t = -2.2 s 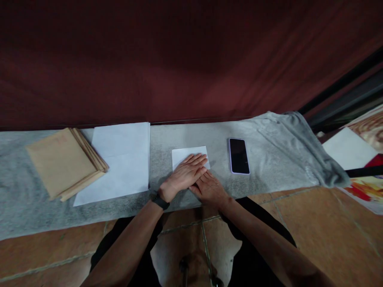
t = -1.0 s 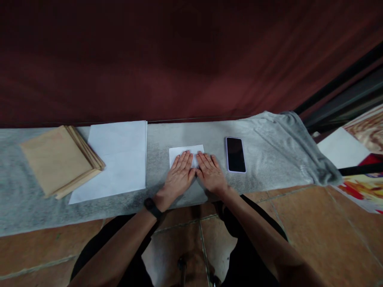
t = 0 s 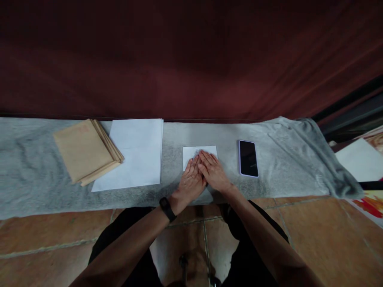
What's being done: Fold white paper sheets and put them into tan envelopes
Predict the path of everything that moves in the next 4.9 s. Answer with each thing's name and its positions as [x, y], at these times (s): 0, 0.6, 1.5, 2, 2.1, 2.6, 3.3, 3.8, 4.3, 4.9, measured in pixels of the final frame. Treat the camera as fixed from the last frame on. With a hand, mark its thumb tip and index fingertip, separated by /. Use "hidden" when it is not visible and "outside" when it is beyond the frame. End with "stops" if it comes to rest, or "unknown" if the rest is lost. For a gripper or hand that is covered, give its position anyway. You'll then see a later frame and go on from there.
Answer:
folded white paper sheet: [200, 158] [200, 158] [200, 158] [202, 158] [201, 158] [200, 158] [199, 158] [213, 145] [201, 159] [200, 160]
left hand: [206, 176]/[206, 161] [206, 172]/[204, 157] [203, 169]/[200, 153] [197, 166]/[190, 150] [195, 166]/[188, 150] [191, 163]/[186, 151] [189, 158]/[189, 152] [197, 156]/[194, 147] [188, 158]/[185, 141] [207, 172]/[203, 156]
right hand: [200, 165]/[198, 154] [204, 162]/[206, 150] [208, 161]/[211, 149] [211, 161]/[215, 149] [212, 161]/[215, 149] [213, 161]/[215, 149] [206, 164]/[209, 150] [224, 150]/[211, 147] [213, 157]/[213, 155] [212, 161]/[215, 151]

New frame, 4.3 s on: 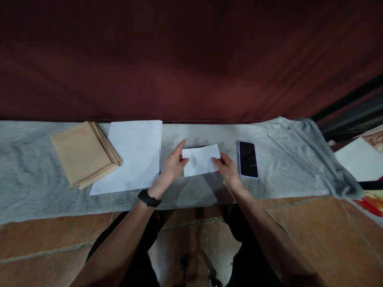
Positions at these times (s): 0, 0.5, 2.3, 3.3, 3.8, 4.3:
tan envelope: [81, 153] [81, 153] [101, 127] [189, 148] [186, 170] [186, 170]
left hand: [187, 159]/[184, 142] [207, 173]/[202, 157] [119, 152]/[105, 158] [195, 169]/[192, 168] [195, 187]/[199, 157] [193, 183]/[204, 158]
right hand: [213, 159]/[213, 157] [212, 163]/[215, 152] [206, 162]/[206, 153] [202, 160]/[200, 157] unknown

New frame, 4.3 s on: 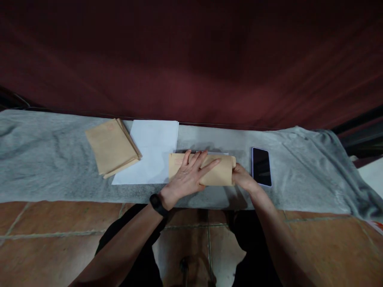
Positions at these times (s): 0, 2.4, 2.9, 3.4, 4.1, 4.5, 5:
folded white paper sheet: [215, 154] [215, 154] [215, 154] [215, 154] [214, 164] [214, 163] [218, 163]
tan envelope: [202, 170] [210, 181] [209, 184] [198, 170] [176, 160] stops
left hand: [205, 184]/[219, 160] [203, 192]/[226, 177] [205, 193]/[226, 177] [195, 181]/[214, 163] [178, 173]/[182, 145] stops

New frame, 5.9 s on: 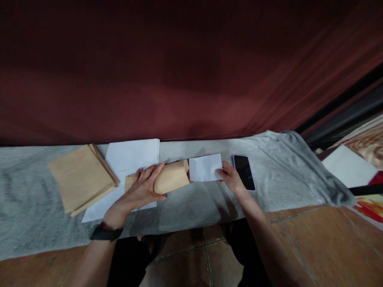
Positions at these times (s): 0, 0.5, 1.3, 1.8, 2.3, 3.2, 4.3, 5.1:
tan envelope: [157, 179] [160, 179] [160, 179] [169, 177] [178, 180] [178, 178] [188, 161] [192, 175]
left hand: [163, 195]/[163, 164] [165, 195]/[166, 164] [166, 193]/[166, 162] [174, 192]/[174, 163] [183, 195]/[182, 165] [184, 193]/[182, 165] [197, 179]/[193, 175] [187, 192]/[182, 191]
right hand: [216, 171]/[216, 168] [216, 167]/[216, 164] [213, 175]/[213, 175] [210, 169]/[209, 173] [201, 177]/[198, 182] [200, 175]/[201, 177] [206, 176]/[205, 170] [197, 186]/[195, 171]

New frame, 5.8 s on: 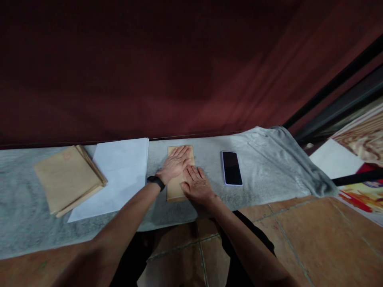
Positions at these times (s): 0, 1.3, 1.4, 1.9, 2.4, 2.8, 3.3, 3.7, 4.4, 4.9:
left hand: [189, 160]/[191, 150] [198, 213]/[197, 193] [198, 220]/[198, 197] [196, 227]/[199, 199] [197, 227]/[200, 200] [196, 224]/[200, 200] [192, 224]/[194, 208] [191, 223]/[197, 202] [180, 206]/[187, 198] [180, 195]/[184, 194]
right hand: [182, 184]/[184, 171] [181, 184]/[176, 175] [179, 185]/[175, 176] [174, 177]/[170, 167] [174, 167]/[172, 157] [173, 179]/[170, 168] [175, 194]/[170, 184] [183, 180]/[181, 169] [189, 183]/[185, 172] [189, 192]/[186, 179]

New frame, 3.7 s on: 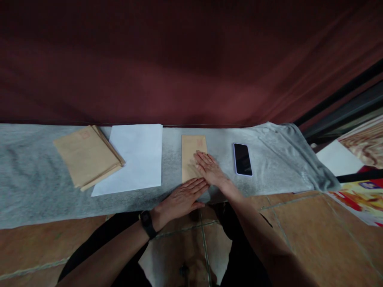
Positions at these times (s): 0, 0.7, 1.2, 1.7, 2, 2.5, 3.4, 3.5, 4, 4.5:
left hand: [205, 205]/[210, 187] [194, 190]/[200, 184] [195, 180]/[198, 179] [190, 178]/[192, 165] [190, 178]/[187, 163] [183, 177]/[187, 163] [192, 193]/[196, 175] [190, 192]/[192, 174] [209, 186]/[208, 170] [206, 156]/[204, 145]
right hand: [197, 167]/[194, 156] [202, 170]/[198, 160] [203, 178]/[199, 166] [198, 179]/[200, 163] [202, 178]/[204, 161] [208, 178]/[209, 160] [195, 196]/[200, 176] [196, 197]/[201, 176] [199, 197]/[200, 177] [194, 195]/[201, 175]

